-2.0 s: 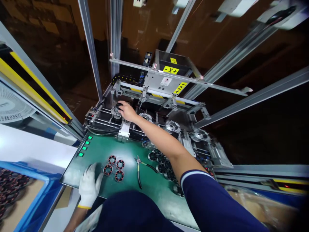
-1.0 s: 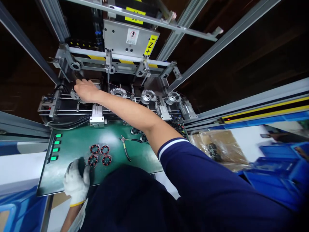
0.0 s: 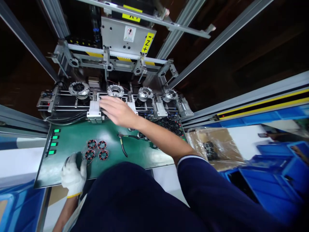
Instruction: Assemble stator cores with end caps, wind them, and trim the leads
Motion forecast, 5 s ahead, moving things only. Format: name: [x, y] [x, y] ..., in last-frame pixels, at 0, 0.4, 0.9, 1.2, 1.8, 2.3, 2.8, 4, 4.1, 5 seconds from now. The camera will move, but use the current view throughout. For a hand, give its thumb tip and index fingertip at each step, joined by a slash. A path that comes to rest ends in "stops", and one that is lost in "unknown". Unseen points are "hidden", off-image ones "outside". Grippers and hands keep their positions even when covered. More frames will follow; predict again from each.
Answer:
black unwound stator core: hidden hidden [137, 131] [118, 84] [115, 87] [114, 87] [115, 89] stops
black unwound stator core: hidden hidden hidden hidden hidden hidden hidden [152, 139] [153, 126] [149, 87]
right hand: [103, 111]/[97, 105] [147, 140]/[144, 136] [139, 134]/[137, 134] [119, 91]/[116, 91] [117, 91]/[116, 92] [116, 93]/[115, 93] [119, 96]/[113, 93] [148, 139]/[147, 141] [156, 127]/[149, 129] [151, 93]/[146, 91]

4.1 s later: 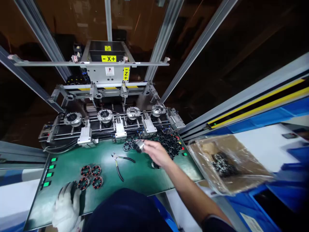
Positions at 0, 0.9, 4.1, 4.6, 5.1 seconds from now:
black unwound stator core: [140, 146] [134, 109] [133, 111] stops
right hand: [142, 146]/[137, 149] [136, 113]/[132, 112] [163, 110]/[160, 109] [166, 112]/[159, 111] [159, 115]/[152, 110]

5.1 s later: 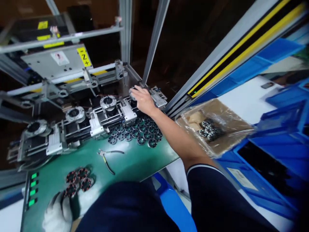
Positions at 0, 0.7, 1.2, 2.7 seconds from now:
right hand: [135, 98]/[127, 94] [117, 106]/[107, 103] [116, 114]/[107, 107] unknown

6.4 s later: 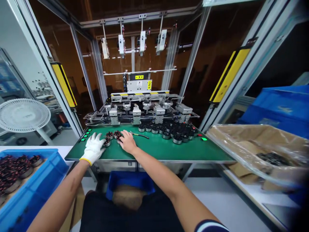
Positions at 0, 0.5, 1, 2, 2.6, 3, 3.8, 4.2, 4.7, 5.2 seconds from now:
copper-wound stator: [106, 142] [102, 146] [103, 146] [99, 145] hidden hidden hidden hidden [95, 145] [95, 145]
copper-wound stator: [110, 135] [110, 135] [110, 135] [110, 135] [110, 135] [110, 141] [110, 139] [105, 142] stops
copper-wound stator: [117, 134] [117, 134] [117, 134] [117, 134] [117, 134] [117, 134] [117, 134] [117, 134] [117, 134] [113, 142]
left hand: [103, 148]/[105, 142] [98, 150]/[101, 146] [98, 149]/[100, 145] [102, 147]/[101, 145] [111, 143]/[107, 142] [110, 145]/[108, 147] [111, 143]/[111, 136] [107, 146]/[107, 138] [110, 142]/[114, 135] [112, 145]/[115, 142]
right hand: [119, 143]/[118, 141] [99, 148]/[101, 151] [101, 145]/[101, 148] [116, 151]/[116, 150] [122, 141]/[123, 139] [109, 143]/[111, 147] [112, 145]/[114, 145] [110, 152]/[111, 151] [119, 145]/[121, 144] [112, 140]/[113, 142]

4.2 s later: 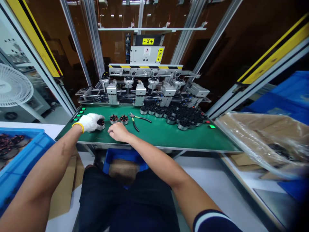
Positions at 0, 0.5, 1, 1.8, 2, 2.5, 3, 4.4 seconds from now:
copper-wound stator: [114, 119] [114, 119] [111, 124] [110, 123] [110, 123] [109, 126] stops
copper-wound stator: [124, 119] [124, 119] [124, 119] [124, 119] [124, 119] [126, 117] [127, 118] [88, 169]
yellow and black cutting pliers: [135, 118] [135, 118] [135, 118] [135, 118] [135, 118] [135, 118] hidden [140, 169]
left hand: [103, 128]/[104, 119] [107, 124]/[112, 115] [109, 127]/[112, 124] [113, 129]/[109, 127] [114, 125]/[112, 121] [124, 122]/[126, 116] [127, 124]/[124, 121] [96, 176]/[93, 175]
right hand: [107, 134]/[108, 133] [117, 128]/[119, 127] [109, 122]/[110, 124] [122, 134]/[123, 133] [126, 126]/[127, 126] [127, 113]/[127, 116] unknown

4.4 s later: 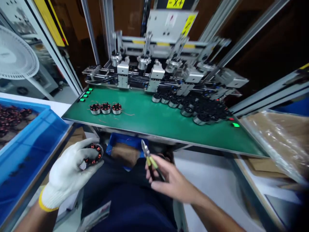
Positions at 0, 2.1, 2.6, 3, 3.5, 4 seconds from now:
copper-wound stator: [95, 109] [95, 109] [95, 109] [95, 109] [94, 109] [86, 142]
yellow and black cutting pliers: [149, 159] hidden hidden [127, 165] [138, 169] [127, 170]

